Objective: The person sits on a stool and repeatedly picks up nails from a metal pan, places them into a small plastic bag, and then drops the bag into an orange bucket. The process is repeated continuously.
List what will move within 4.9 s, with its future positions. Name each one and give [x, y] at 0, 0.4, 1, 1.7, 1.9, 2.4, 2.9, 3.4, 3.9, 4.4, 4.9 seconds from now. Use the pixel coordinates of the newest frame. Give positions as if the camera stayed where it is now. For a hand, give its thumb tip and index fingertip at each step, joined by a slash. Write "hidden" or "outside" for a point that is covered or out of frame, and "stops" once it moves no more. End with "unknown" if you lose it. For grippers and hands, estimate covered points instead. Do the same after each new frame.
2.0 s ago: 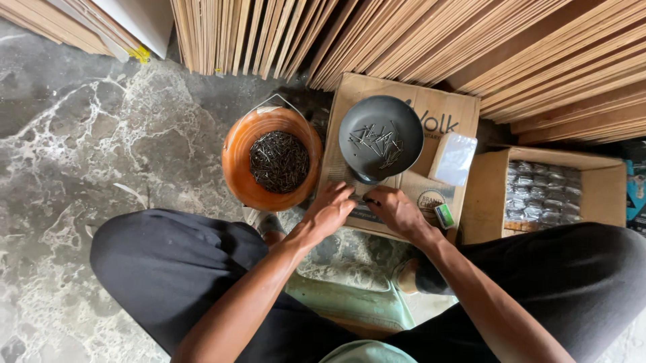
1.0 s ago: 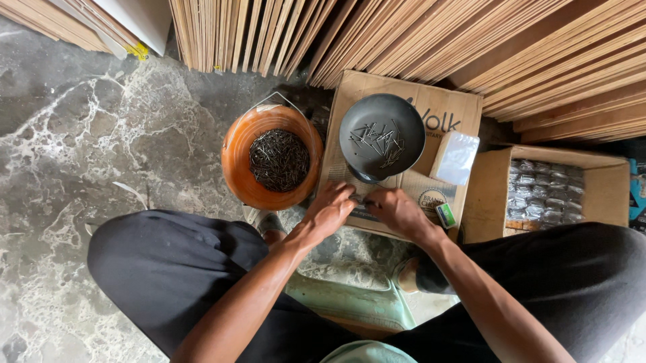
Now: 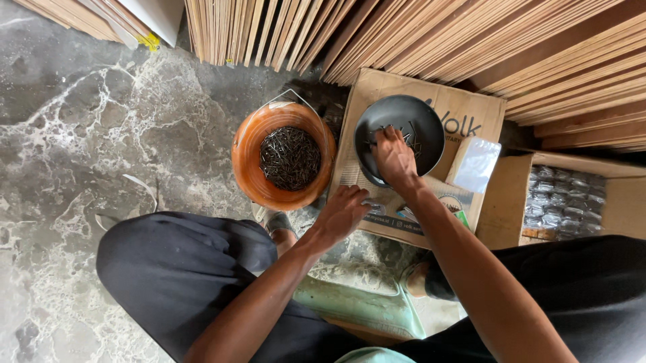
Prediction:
right hand: [372, 149]/[377, 143] [378, 153]/[386, 146] [392, 162]/[396, 147] [377, 162]/[388, 157] [382, 194]/[389, 183] [379, 215]/[386, 208] [378, 214]/[380, 208] [398, 169]/[399, 161] [381, 154]/[387, 147] [394, 159]/[397, 149] [385, 209]/[382, 204]

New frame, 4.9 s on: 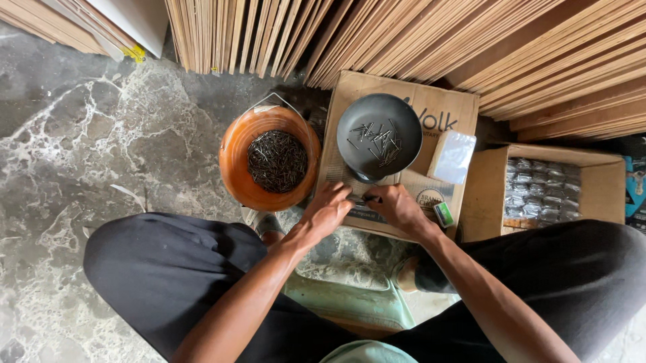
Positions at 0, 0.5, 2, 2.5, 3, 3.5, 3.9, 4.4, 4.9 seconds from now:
right hand: [368, 204]/[364, 199] [365, 207]/[362, 201] [376, 160]/[377, 151] [382, 150]/[379, 145] [390, 155]/[388, 140] [368, 198]/[362, 196] [364, 205]/[359, 197] [365, 209]/[359, 198] [358, 217]/[357, 203]

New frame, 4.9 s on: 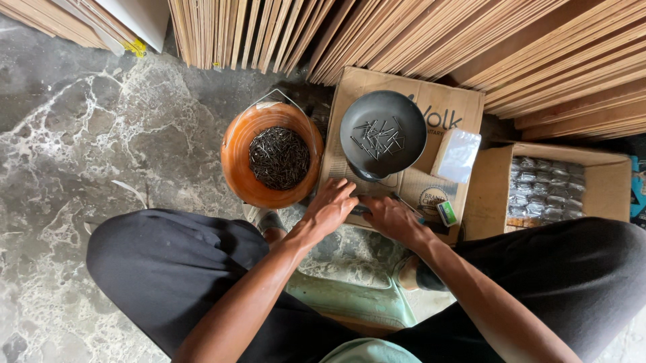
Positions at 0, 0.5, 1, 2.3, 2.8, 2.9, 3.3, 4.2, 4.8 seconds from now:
right hand: [360, 214]/[359, 200] [362, 210]/[365, 204] [376, 209]/[369, 205] [388, 164]/[390, 158] [379, 149]/[386, 146] [382, 149]/[391, 146] [380, 160]/[385, 156] [363, 205]/[361, 199] [376, 207]/[368, 205]

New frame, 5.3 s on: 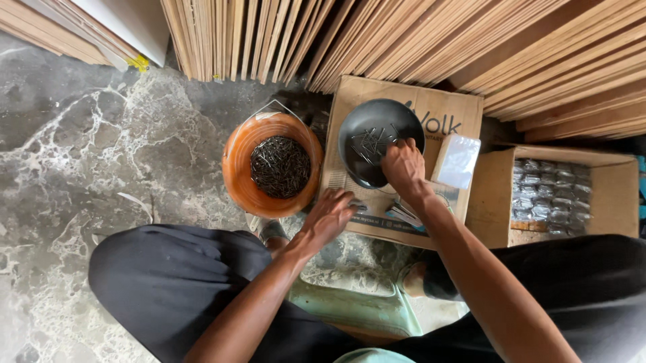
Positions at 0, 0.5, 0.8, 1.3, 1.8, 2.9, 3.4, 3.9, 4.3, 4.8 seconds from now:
right hand: [387, 157]/[391, 156] [373, 184]/[385, 181] [367, 218]/[374, 209] [366, 213]/[370, 209] [370, 218]/[370, 214] [383, 164]/[387, 156] [371, 211]/[370, 208] [368, 215]/[368, 211] [362, 214]/[360, 207] [371, 217]/[372, 209]

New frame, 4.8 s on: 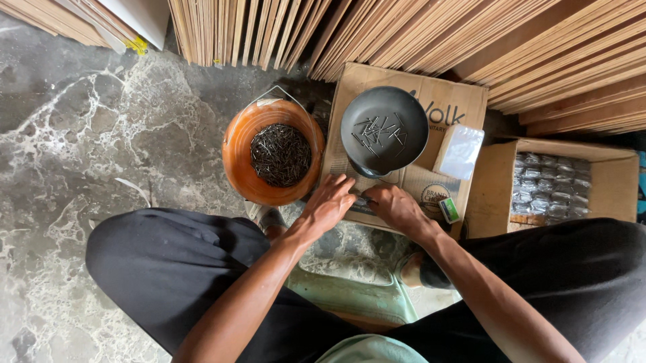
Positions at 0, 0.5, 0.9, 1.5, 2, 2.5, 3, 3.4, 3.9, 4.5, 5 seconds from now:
right hand: [371, 205]/[372, 198] [368, 210]/[365, 201] [366, 201]/[365, 201] [364, 153]/[376, 149] [360, 152]/[379, 148] [371, 201]/[374, 195] [368, 202]/[365, 198] [366, 205]/[365, 198] [367, 209]/[363, 201] [368, 200]/[366, 195] [354, 148]/[362, 146]

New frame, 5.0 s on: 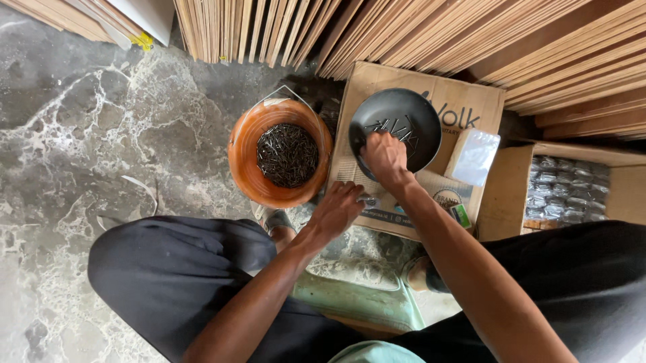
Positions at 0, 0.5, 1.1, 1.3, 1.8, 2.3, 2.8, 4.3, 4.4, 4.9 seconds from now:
right hand: [364, 152]/[372, 149] [381, 153]/[392, 143] [378, 210]/[374, 202] [378, 210]/[375, 201] [379, 211]/[374, 199] [381, 199]/[380, 196] [383, 145]/[392, 137] [381, 207]/[380, 201] [380, 209]/[377, 202] [375, 209]/[373, 204]

